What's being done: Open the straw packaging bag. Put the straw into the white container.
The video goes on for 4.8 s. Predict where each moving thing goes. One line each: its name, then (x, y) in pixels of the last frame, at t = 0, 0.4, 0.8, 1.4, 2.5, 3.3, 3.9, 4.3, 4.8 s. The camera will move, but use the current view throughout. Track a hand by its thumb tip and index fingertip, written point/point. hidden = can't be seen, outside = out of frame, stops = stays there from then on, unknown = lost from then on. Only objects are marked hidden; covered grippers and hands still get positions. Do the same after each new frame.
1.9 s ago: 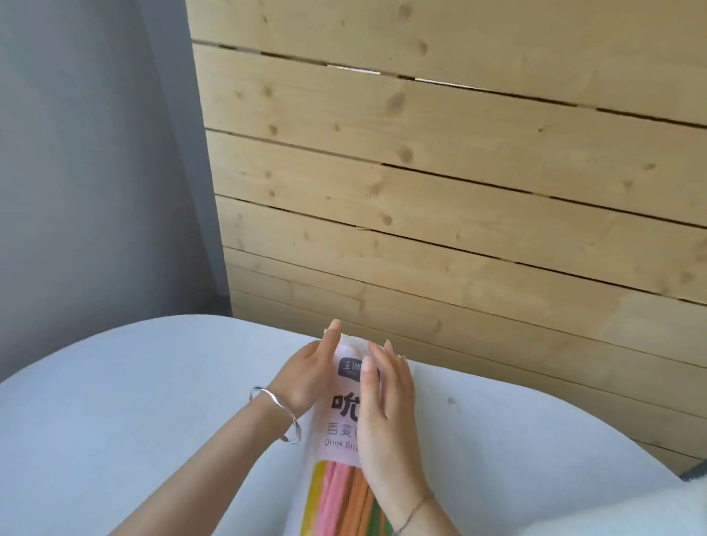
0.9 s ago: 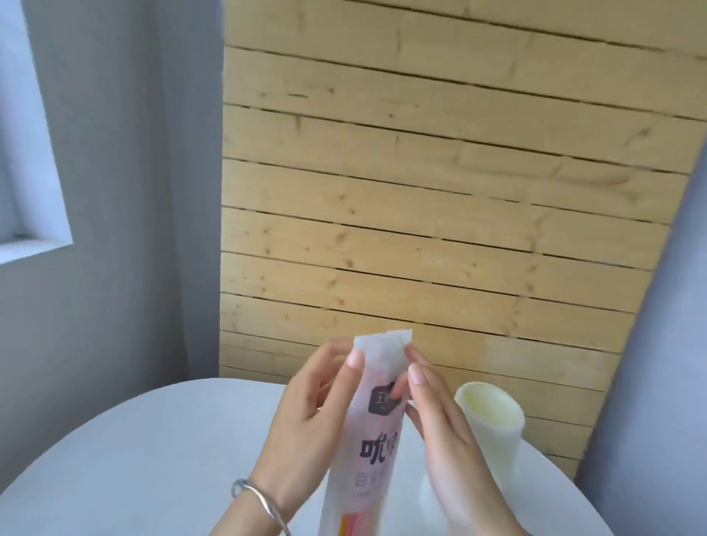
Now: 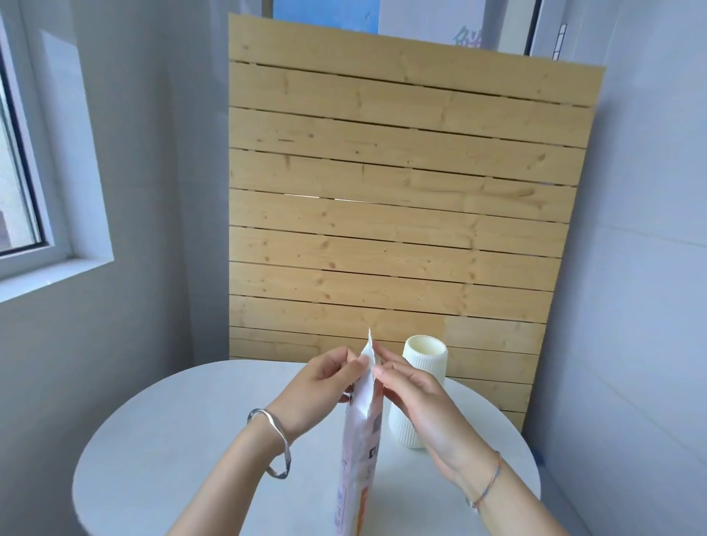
plastic straw packaging bag: (360, 464) (352, 458) (362, 460) (336, 444) (306, 304) (300, 368) (302, 370) (310, 370) (321, 357)
bunch of pink, yellow, blue and orange straws: hidden hidden hidden hidden hidden hidden (397, 346) (426, 342) (461, 327)
left hand: (366, 355)/(363, 377) (365, 350)/(360, 382) (377, 354)/(373, 389) (338, 330)/(336, 359) (370, 344)/(358, 336) (336, 348)/(355, 345) (338, 345)/(356, 340) (343, 345)/(358, 340) (358, 338)/(369, 331)
right hand: (366, 366)/(354, 392) (357, 372)/(340, 389) (375, 370)/(377, 403) (383, 339)/(386, 355) (388, 353)/(361, 341) (372, 343)/(372, 351) (405, 328)/(405, 330) (429, 322)/(421, 331) (438, 316)/(436, 322)

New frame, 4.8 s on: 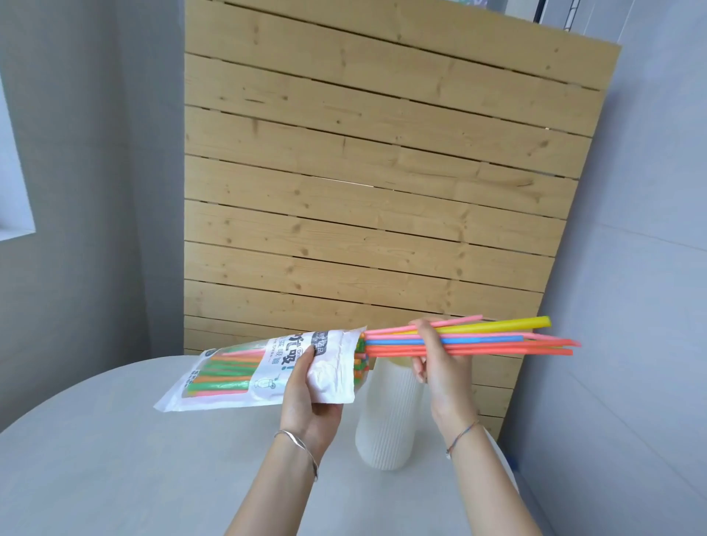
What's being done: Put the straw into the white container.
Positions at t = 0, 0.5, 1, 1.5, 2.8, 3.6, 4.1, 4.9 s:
plastic straw packaging bag: (267, 370) (261, 375) (253, 381) (247, 377) (246, 345) (229, 387) (267, 386) (253, 381)
bunch of pink, yellow, blue and orange straws: (447, 338) (523, 321) (542, 284) (421, 341) (420, 346) (420, 346) (420, 346) hidden
bunch of green, orange, yellow and coral straws: hidden hidden hidden hidden hidden (389, 365) (462, 384) (458, 287)
left hand: (320, 344)/(336, 335) (312, 337)/(329, 331) (307, 342)/(320, 338) (301, 343)/(315, 336) (320, 351)/(332, 345) (284, 355)/(304, 344) (327, 364)/(346, 361) (311, 355)/(323, 353)
right hand: (419, 322)/(416, 329) (471, 307)/(459, 316) (490, 292)/(482, 305) (400, 338)/(405, 342) (381, 349)/(369, 359) (436, 341)/(420, 360) (413, 344)/(398, 360) (430, 283)/(435, 308)

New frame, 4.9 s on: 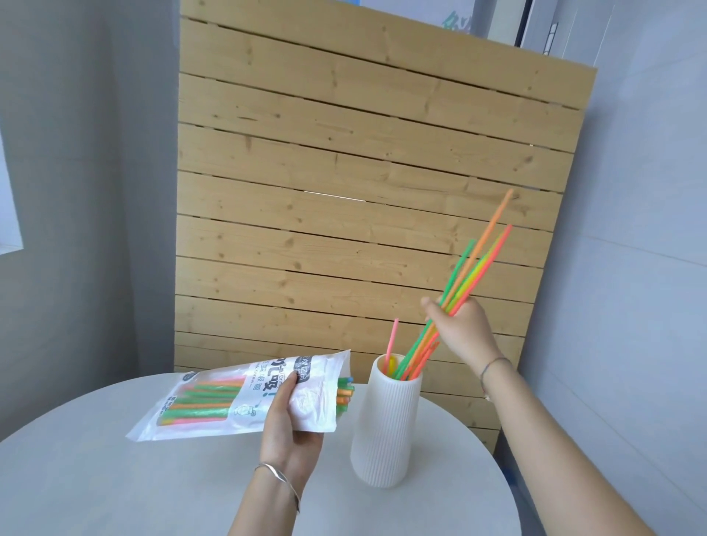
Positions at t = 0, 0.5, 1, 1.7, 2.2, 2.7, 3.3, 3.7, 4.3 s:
plastic straw packaging bag: (247, 398) (242, 400) (249, 349) (232, 394) (244, 405) (262, 408) (237, 398) (244, 398) (237, 401)
bunch of green, orange, yellow and coral straws: (451, 301) (409, 362) (409, 362) (409, 362) (409, 362) (409, 362) (409, 362) hidden hidden
bunch of mostly pink and green straws: hidden hidden hidden (356, 390) (381, 388) (424, 401) (546, 326) (449, 308) (401, 363)
left hand: (306, 371)/(318, 369) (303, 372)/(320, 373) (332, 371)/(330, 368) (296, 373)/(309, 369) (304, 381)/(318, 377) (325, 386)/(339, 379) (302, 371)/(316, 365) (310, 373)/(320, 368) (305, 373)/(316, 372)
right hand: (424, 297)/(428, 321) (416, 299)/(424, 306) (379, 375)/(351, 374) (375, 371)/(373, 383) (389, 365)/(380, 380) (385, 369)/(376, 382) (510, 305)/(486, 323) (417, 307)/(417, 329) (407, 300)/(405, 294)

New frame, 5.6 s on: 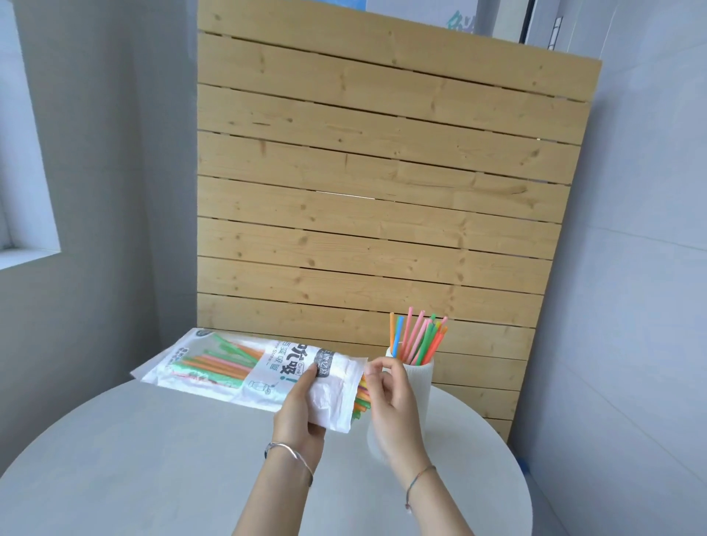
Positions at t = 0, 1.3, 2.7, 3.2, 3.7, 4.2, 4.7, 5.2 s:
plastic straw packaging bag: (256, 375) (283, 386) (270, 379) (266, 378) (249, 352) (262, 342) (238, 382) (247, 390)
bunch of yellow, purple, green and coral straws: hidden (426, 383) (446, 291) (412, 344) stops
left hand: (324, 364)/(329, 365) (344, 373)/(358, 369) (330, 360)/(337, 357) (325, 358)/(332, 356) (323, 351)/(321, 354) (328, 354)/(322, 356) (302, 360)/(306, 362) (312, 370)/(318, 371)
right hand: (365, 365)/(366, 374) (399, 357)/(393, 364) (409, 307)/(416, 310) (409, 285)/(412, 279) (387, 359)/(364, 361) (378, 375)/(366, 380) (430, 345)/(417, 363) (382, 357)/(378, 363)

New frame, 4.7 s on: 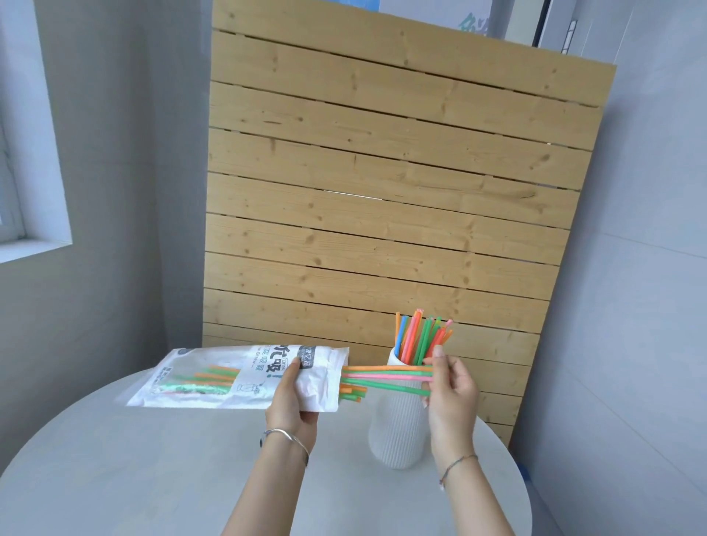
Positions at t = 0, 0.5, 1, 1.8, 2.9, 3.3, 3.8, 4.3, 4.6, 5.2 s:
plastic straw packaging bag: (243, 378) (251, 386) (270, 381) (259, 375) (251, 375) (249, 374) (265, 379) stops
bunch of green, orange and pink straws: (376, 378) (389, 376) (425, 376) (442, 311) (415, 341) (425, 348) (425, 348) (425, 348) hidden hidden
bunch of orange, yellow, green and pink straws: hidden hidden hidden hidden hidden hidden (385, 377) (405, 375) (451, 358) (483, 292)
left hand: (306, 358)/(311, 360) (315, 368)/(321, 369) (333, 368)/(339, 368) (315, 356)/(328, 359) (314, 356)/(320, 356) (315, 359)/(322, 359) (328, 362)/(334, 366) stops
right hand: (434, 348)/(421, 366) (386, 358)/(382, 364) (400, 354)/(394, 365) (413, 303)/(423, 317) (402, 315)/(400, 313) (351, 369)/(350, 379) (387, 358)/(381, 363) (396, 356)/(388, 365) (432, 334)/(422, 359) (446, 284)/(442, 313)

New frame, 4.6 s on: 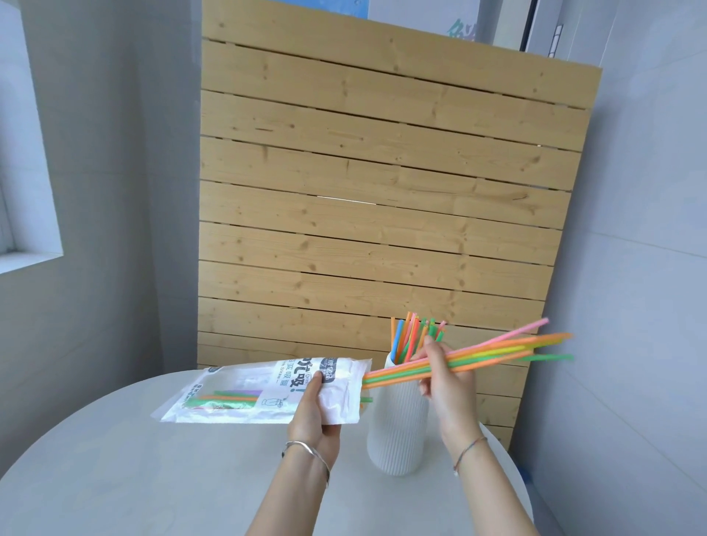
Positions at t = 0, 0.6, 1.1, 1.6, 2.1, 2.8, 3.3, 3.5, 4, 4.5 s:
plastic straw packaging bag: (267, 392) (264, 392) (262, 390) (262, 391) (246, 367) (249, 346) (245, 388) (258, 396) (264, 403) (259, 395)
bunch of orange, yellow, green and pink straws: (447, 361) (477, 295) (425, 331) (407, 353) (410, 355) (410, 355) (410, 355) (410, 355) (410, 355) hidden
bunch of purple, green and orange straws: hidden hidden hidden hidden hidden hidden (375, 389) (383, 394) (411, 391) (499, 335)
left hand: (327, 372)/(333, 373) (325, 371)/(329, 370) (323, 369)/(329, 369) (322, 371)/(326, 368) (316, 360)/(318, 366) (319, 361)/(314, 364) (315, 373)/(314, 376) (323, 377)/(326, 379) (330, 384)/(331, 389) (319, 374)/(322, 377)
right hand: (427, 338)/(418, 364) (440, 288)/(437, 317) (406, 300)/(417, 313) (393, 324)/(391, 305) (368, 387)/(357, 382) (363, 394)/(356, 401) (395, 366)/(393, 365) (392, 369)/(385, 376) (390, 368)/(389, 375) (462, 315)/(444, 339)

